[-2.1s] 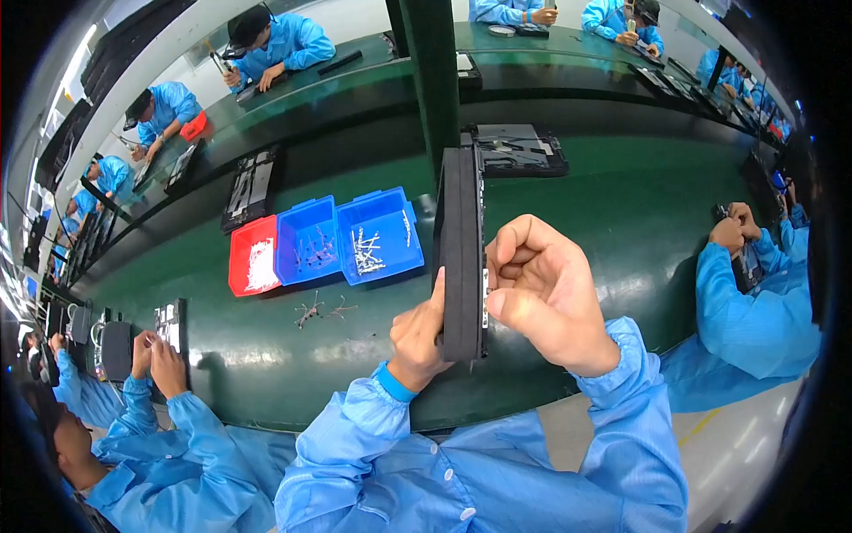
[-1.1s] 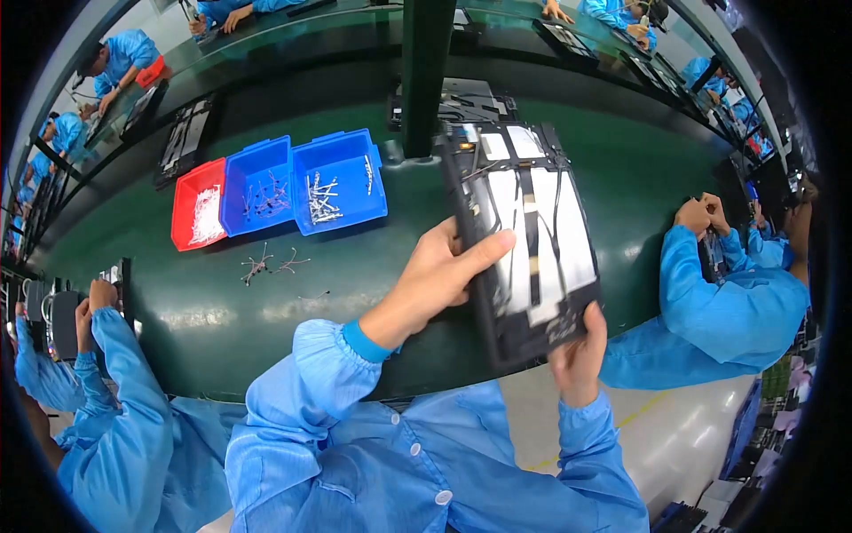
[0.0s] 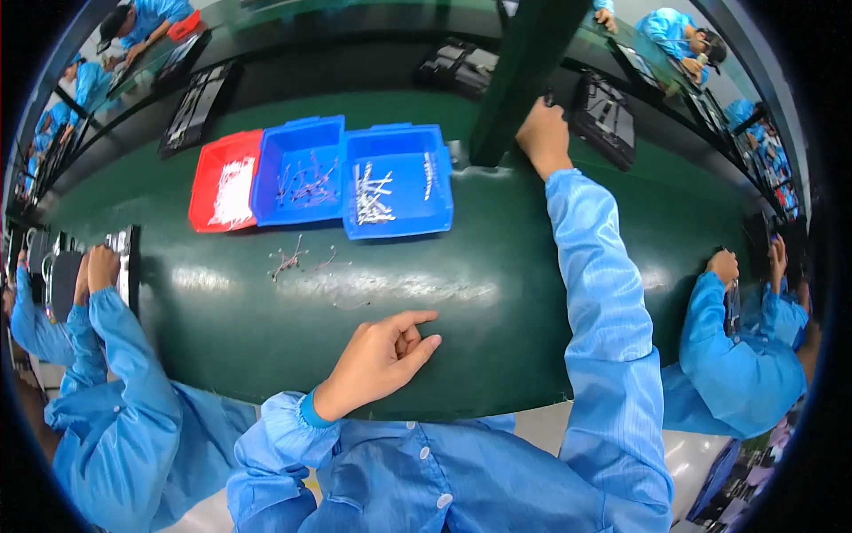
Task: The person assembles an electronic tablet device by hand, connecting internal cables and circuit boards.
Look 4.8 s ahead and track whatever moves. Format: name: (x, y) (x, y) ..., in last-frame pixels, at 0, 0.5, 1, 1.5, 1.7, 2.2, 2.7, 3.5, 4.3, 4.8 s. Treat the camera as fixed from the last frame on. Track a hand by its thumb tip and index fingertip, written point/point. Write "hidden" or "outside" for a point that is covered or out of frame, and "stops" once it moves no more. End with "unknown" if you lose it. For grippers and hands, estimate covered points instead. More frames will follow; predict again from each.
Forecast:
black open tablet assembly: (479, 73) (476, 70) (588, 259) (521, 341) (520, 341) (485, 362) stops
thin wire with small component: (350, 305) (364, 300) (390, 302) (453, 338) (476, 331) (424, 339) (427, 341) (444, 333) (431, 328) (429, 329)
left hand: (434, 342)/(431, 319) (360, 320)/(357, 299) (381, 310)/(383, 304) (453, 327)/(459, 327) (470, 326)/(475, 321) (406, 329)/(413, 323) (415, 346)/(427, 327) (425, 338)/(421, 313) (421, 329)/(417, 328) (419, 331)/(414, 331)
right hand: (513, 115)/(536, 104) (541, 72)/(543, 84) (648, 310)/(636, 315) (591, 341)/(594, 317) (557, 260)/(567, 227) (485, 326)/(499, 294) (436, 357)/(436, 347) (459, 343)/(461, 334) (448, 343)/(458, 336) (452, 341)/(454, 335)

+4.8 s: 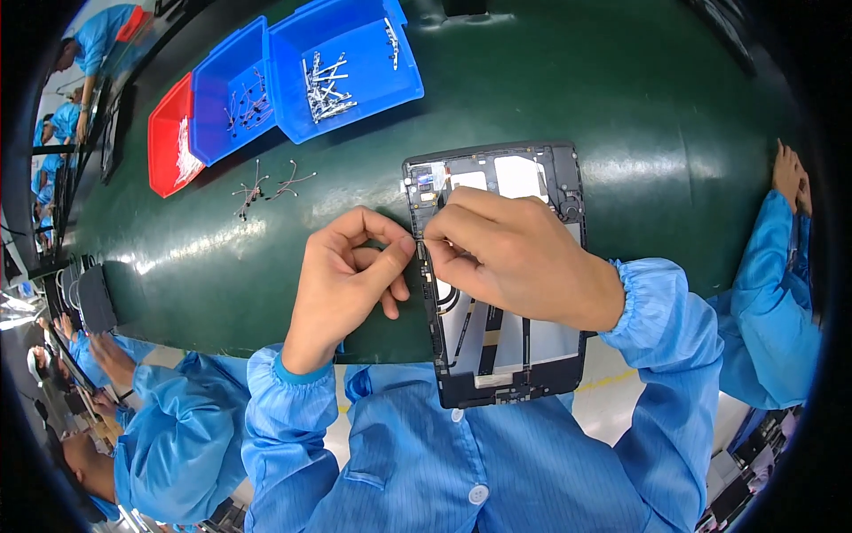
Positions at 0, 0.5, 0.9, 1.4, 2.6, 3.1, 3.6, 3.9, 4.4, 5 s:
black open tablet assembly: (499, 274) (499, 274) (499, 274) (499, 274) (499, 274) (499, 274) (499, 274) (509, 276) (493, 51) (459, 59)
thin wire with small component: (419, 241) (420, 239) (423, 239) (435, 228) hidden hidden hidden hidden hidden hidden
small white circuit strip: hidden hidden hidden hidden (374, 183) (372, 205) (540, 212) (560, 221) (727, 242) (606, 229)
left hand: (408, 245)/(404, 245) (407, 243)/(403, 244) (412, 248)/(404, 242) (426, 231)/(411, 223) (359, 185)/(370, 173) (348, 189)/(377, 197) (218, 157)/(210, 149) (457, 308)/(428, 237) (533, 177)/(517, 185) (492, 173)/(488, 135)
right hand: (451, 253)/(449, 246) (450, 252)/(451, 242) (453, 251)/(454, 242) (465, 236)/(475, 227) (385, 197)/(391, 185) (385, 208)/(383, 198) (556, 196)/(553, 196) (564, 232)/(566, 228) (748, 238)/(744, 227) (619, 225)/(636, 228)

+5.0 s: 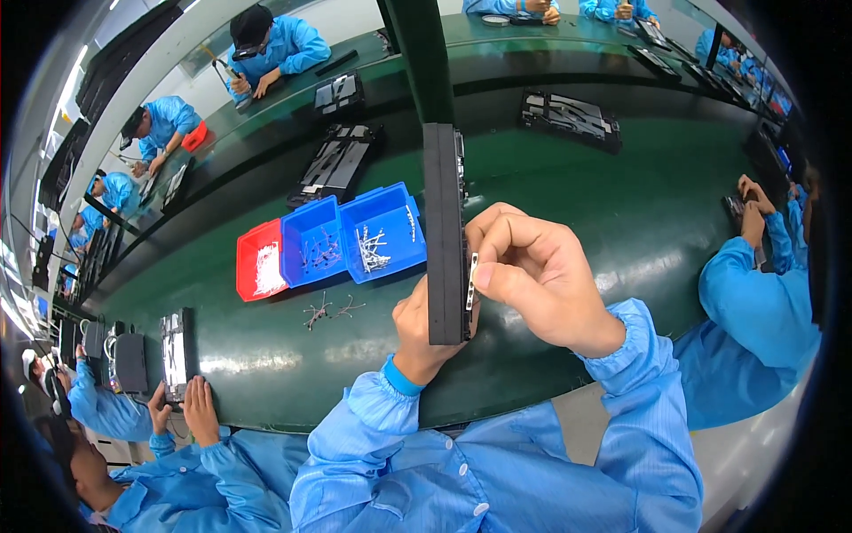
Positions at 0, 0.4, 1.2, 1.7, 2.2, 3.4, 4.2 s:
black open tablet assembly: (447, 235) (450, 236) (460, 241) (470, 240) (460, 234) (453, 243) (609, 169)
small white circuit strip: (473, 281) (472, 286) (481, 292) (491, 293) (481, 285) (481, 285) hidden
left hand: (471, 297)/(464, 275) (474, 299)/(467, 277) (475, 302)/(468, 274) (476, 295)/(458, 252) (473, 292)/(456, 247) (483, 294)/(463, 251) (505, 325)/(491, 297)
right hand: (476, 279)/(484, 280) (478, 287)/(484, 285) (486, 288)/(494, 294) (498, 270)/(495, 265) (486, 289)/(484, 240) (485, 314)/(484, 243) (644, 198)/(636, 203)

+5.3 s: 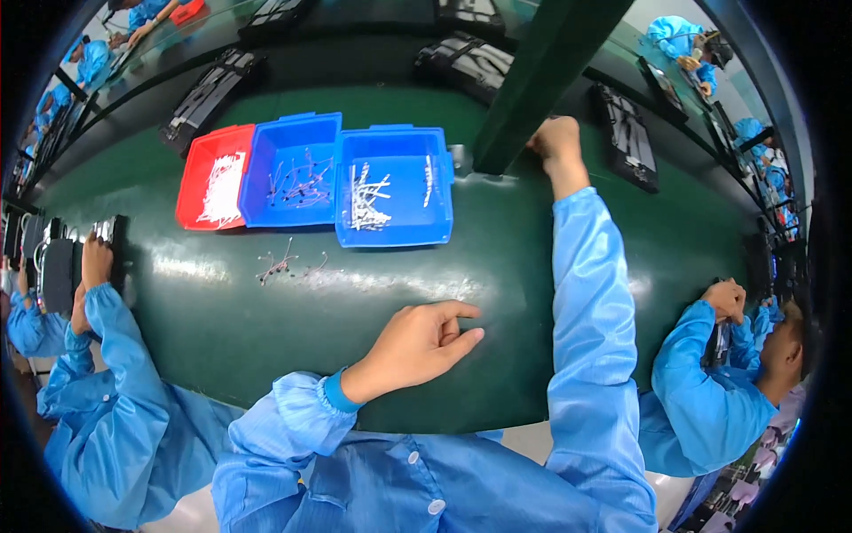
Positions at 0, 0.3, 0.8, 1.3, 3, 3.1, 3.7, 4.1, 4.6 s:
black open tablet assembly: (479, 71) (487, 68) (596, 227) (471, 377) stops
thin wire with small component: hidden hidden (316, 264) (323, 266) (433, 356) (432, 357) (435, 348) (429, 333) (428, 335)
left hand: (475, 335)/(471, 316) (469, 327)/(468, 310) (308, 268)/(306, 254) (312, 269)/(309, 261) (423, 353)/(419, 347) (423, 354)/(418, 347) (409, 352)/(415, 329) (418, 332)/(414, 327) (418, 334)/(410, 333)
right hand: (527, 112)/(530, 132) (559, 90)/(555, 100) (625, 282)/(606, 295) (498, 447)/(475, 470) (450, 369)/(451, 345) (448, 371)/(448, 349) (448, 358)/(449, 352) (450, 348)/(448, 340) (447, 348)/(444, 338)

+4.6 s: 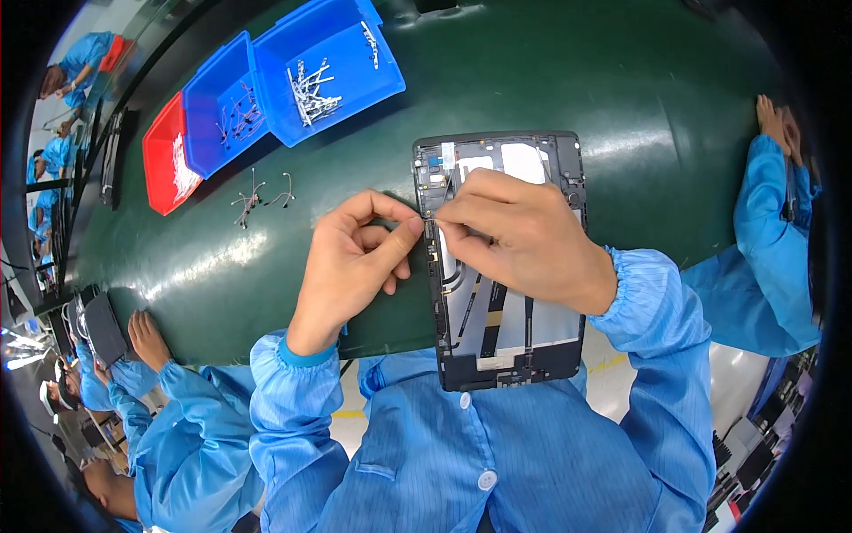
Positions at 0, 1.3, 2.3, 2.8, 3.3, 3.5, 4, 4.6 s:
small white circuit strip: hidden hidden hidden hidden (323, 88) (321, 102) (346, 143) (358, 172)
left hand: (419, 223)/(412, 225) (414, 227)/(407, 224) (442, 223)/(427, 212) (428, 199)/(415, 200) (345, 153)/(344, 161) (311, 141)/(328, 150) (344, 163)/(361, 171) (334, 167)/(351, 165)
right hand: (458, 230)/(448, 218) (463, 239)/(454, 227) (451, 145)/(458, 135) (345, 87)/(347, 82) (330, 84)/(338, 76) (338, 93)/(334, 84) (359, 149)/(359, 145) (379, 175)/(384, 162)

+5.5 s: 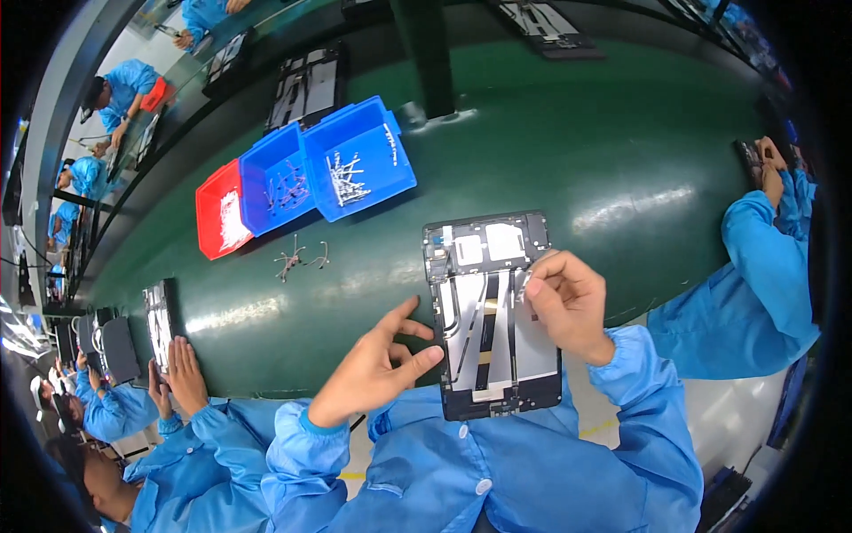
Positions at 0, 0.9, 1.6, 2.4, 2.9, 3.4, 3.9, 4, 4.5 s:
black open tablet assembly: (493, 314) (433, 155) (435, 166) (437, 169) (432, 163) (442, 153) stops
small white circuit strip: (527, 280) (476, 228) (472, 243) (476, 249) (475, 240) (511, 229) (486, 233) (482, 232) (479, 249)
left hand: (430, 342)/(410, 297) (466, 227)/(460, 209) (472, 236)/(459, 214) (476, 243)/(460, 217) (469, 236)/(459, 213) (462, 237)/(457, 201) (467, 242)/(459, 208) (465, 241)/(457, 205) (467, 249)/(457, 210)
right hand: (529, 282)/(533, 281) (484, 230)/(486, 228) (478, 243)/(487, 240) (489, 243)/(504, 253) (487, 240)/(488, 236) (517, 231)/(513, 230) (498, 231)/(498, 226) (495, 230)/(496, 224) (516, 304)/(546, 296)

